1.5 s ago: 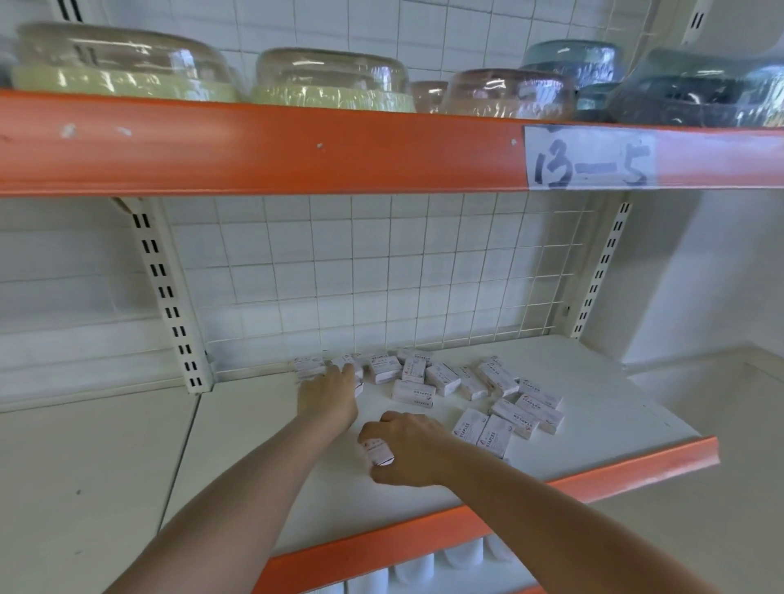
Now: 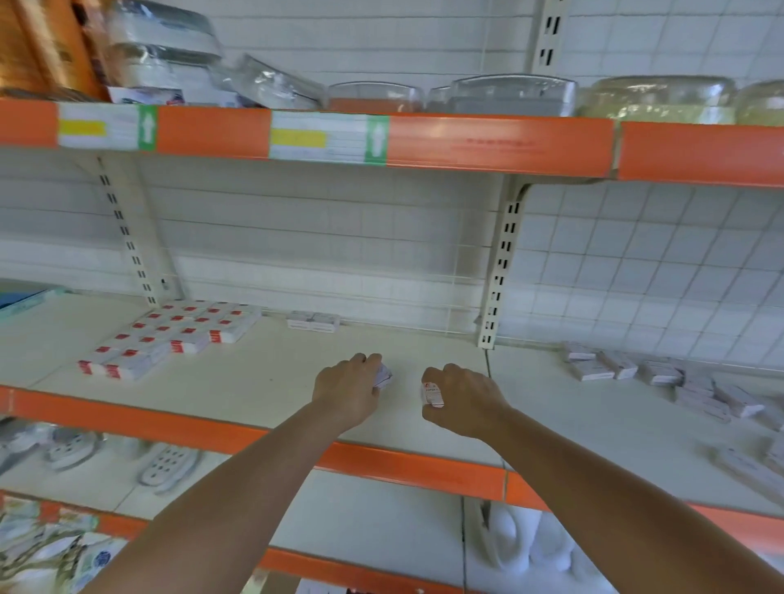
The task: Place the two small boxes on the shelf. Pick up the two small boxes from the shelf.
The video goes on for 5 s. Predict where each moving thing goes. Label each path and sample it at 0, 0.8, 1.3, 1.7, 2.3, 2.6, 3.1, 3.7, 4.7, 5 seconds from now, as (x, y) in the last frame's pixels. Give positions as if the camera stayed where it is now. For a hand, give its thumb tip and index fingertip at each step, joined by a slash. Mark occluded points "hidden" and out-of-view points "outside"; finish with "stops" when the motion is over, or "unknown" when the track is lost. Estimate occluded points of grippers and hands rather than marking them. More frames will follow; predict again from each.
small white staples box: (381, 376) (299, 365) (289, 361) (290, 348) (302, 341) (298, 340) (304, 338) stops
small white staples box: (432, 394) (336, 362) (318, 355) (310, 343) (312, 335) (314, 338) stops
left hand: (375, 379)/(378, 359) (287, 362)/(299, 337) (273, 357)/(286, 341) (272, 342)/(282, 332) (286, 334)/(300, 320) (283, 331)/(282, 318) (286, 331)/(291, 327) (287, 332)/(294, 330) (329, 328)/(331, 322) (360, 345)/(361, 338)
right hand: (421, 400)/(422, 374) (324, 367)/(332, 340) (306, 357)/(319, 342) (296, 341)/(310, 327) (300, 334)/(312, 330) (313, 337)/(327, 329) (318, 333)/(331, 329) (319, 332)/(333, 324) (366, 358)/(379, 341) (397, 375)/(413, 355)

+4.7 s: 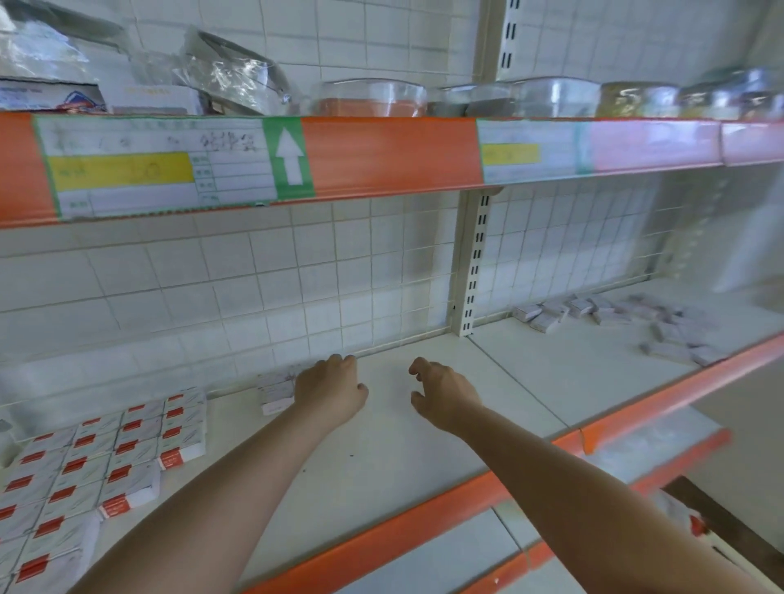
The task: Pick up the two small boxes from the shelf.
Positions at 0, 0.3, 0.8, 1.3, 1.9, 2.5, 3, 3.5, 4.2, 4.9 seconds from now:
left hand: (359, 374)/(349, 367) (410, 377)/(399, 370) (527, 380)/(509, 373) (624, 371)/(602, 364) (622, 330)/(605, 326) (596, 317)/(581, 311) (572, 314)/(555, 304) (566, 311)/(549, 299) (567, 305)/(551, 289) (571, 311)/(558, 293)
right hand: (415, 388)/(412, 365) (464, 390)/(459, 365) (580, 397)/(567, 368) (673, 388)/(656, 360) (665, 345)/(653, 326) (638, 326)/(624, 309) (620, 310)/(604, 297) (598, 305)/(581, 292) (587, 306)/(573, 292) (597, 311)/(583, 297)

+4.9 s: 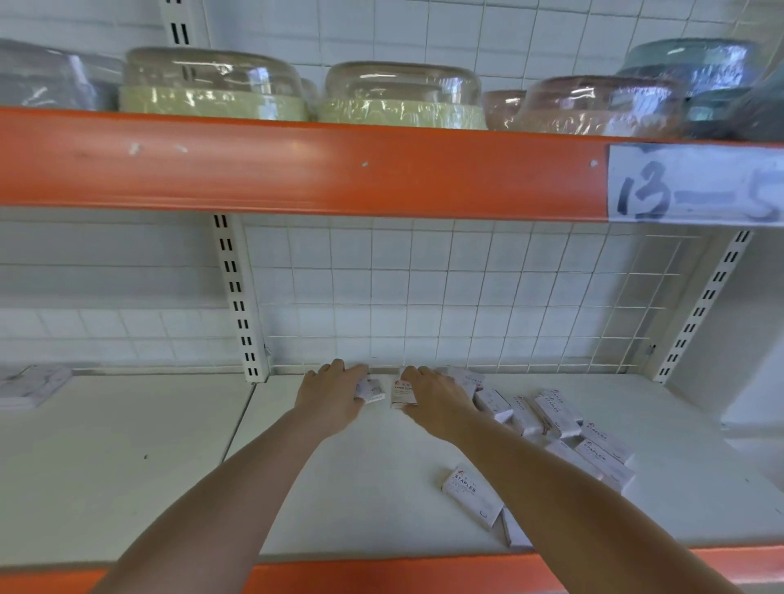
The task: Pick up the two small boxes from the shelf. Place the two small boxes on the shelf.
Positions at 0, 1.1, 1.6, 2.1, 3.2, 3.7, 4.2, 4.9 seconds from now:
small white staples box: (369, 389) (197, 442) (50, 471) (16, 448) outside outside outside outside
small white staples box: (403, 391) (255, 435) (117, 458) (71, 439) outside outside outside outside
left hand: (360, 389)/(367, 360) (183, 448)/(196, 423) (28, 476)/(54, 442) outside/(18, 426) outside outside outside outside
right hand: (405, 400)/(404, 374) (248, 445)/(259, 410) (101, 472)/(122, 430) (58, 452)/(76, 414) outside outside outside/(6, 404) outside/(16, 397)

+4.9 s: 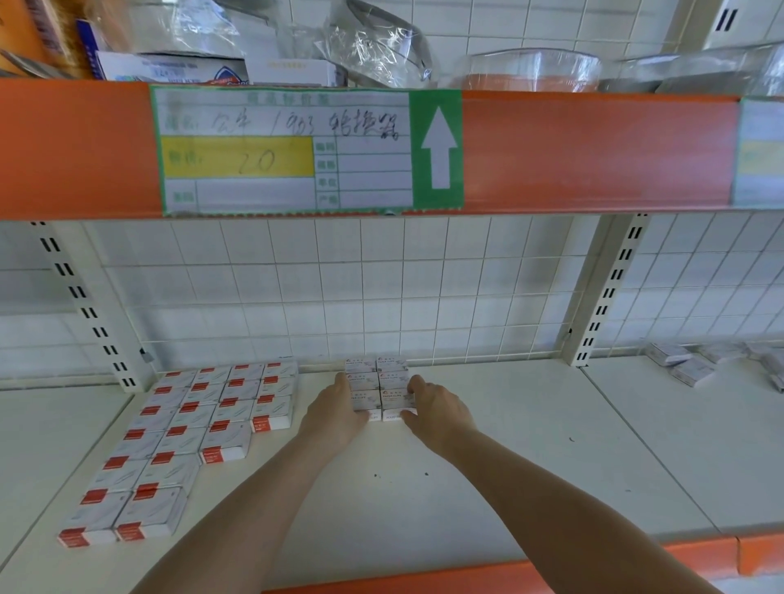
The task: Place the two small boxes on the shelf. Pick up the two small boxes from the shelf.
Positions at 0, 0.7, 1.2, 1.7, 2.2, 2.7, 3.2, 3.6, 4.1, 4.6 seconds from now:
left hand: (365, 407)/(348, 386) (401, 395)/(393, 379) (516, 438)/(508, 412) (659, 476)/(638, 441) outside outside outside outside outside outside
right hand: (406, 405)/(413, 389) (444, 405)/(448, 384) (555, 458)/(555, 420) (708, 502)/(695, 456) outside outside outside outside outside outside

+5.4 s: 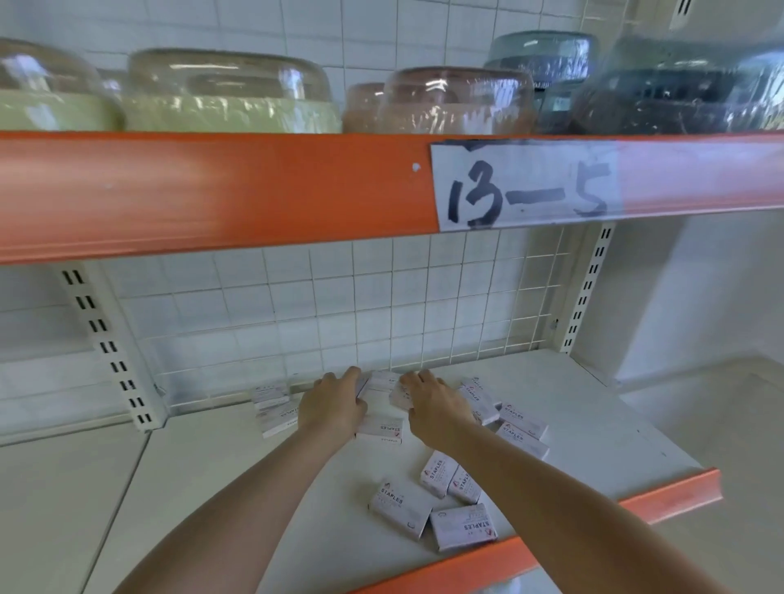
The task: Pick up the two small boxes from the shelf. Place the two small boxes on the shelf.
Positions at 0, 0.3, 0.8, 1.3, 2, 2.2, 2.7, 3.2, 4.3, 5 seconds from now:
small white staples box: (361, 383) (320, 405) (218, 459) (24, 533) outside outside outside outside outside outside
small white staples box: (402, 396) (371, 408) (282, 447) (101, 519) outside outside outside outside outside outside
left hand: (357, 392)/(358, 372) (314, 414)/(316, 389) (207, 470)/(210, 433) outside/(17, 496) outside outside outside outside outside outside
right hand: (415, 404)/(403, 373) (386, 415)/(370, 383) (299, 451)/(280, 417) (116, 529)/(101, 478) outside outside outside outside outside outside

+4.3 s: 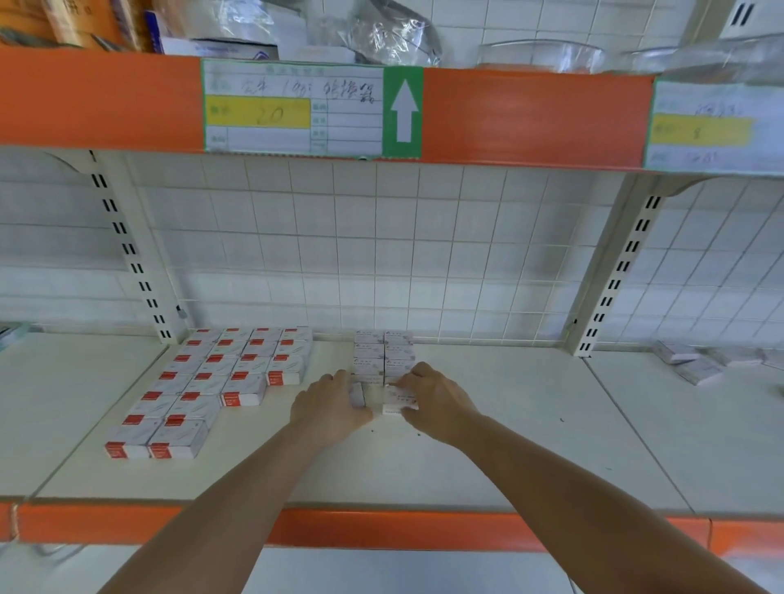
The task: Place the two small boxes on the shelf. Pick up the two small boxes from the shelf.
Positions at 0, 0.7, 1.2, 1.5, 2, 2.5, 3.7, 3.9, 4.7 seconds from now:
small white staples box: (356, 394) (366, 403) (364, 398) (369, 395) (369, 388) (368, 388) (375, 393) (375, 393) hidden
left hand: (375, 406)/(348, 384) (354, 409)/(368, 378) (349, 404)/(348, 382) (353, 398)/(362, 379) (360, 389)/(356, 374) (360, 385)/(358, 370) (602, 409)/(587, 389) (653, 414)/(634, 396) (758, 410)/(738, 393)
right hand: (405, 403)/(397, 379) (384, 412)/(386, 380) (412, 406)/(406, 377) (416, 397)/(397, 373) (416, 392)/(405, 375) (427, 393)/(414, 370) (642, 429)/(631, 391) (695, 434)/(679, 394) outside

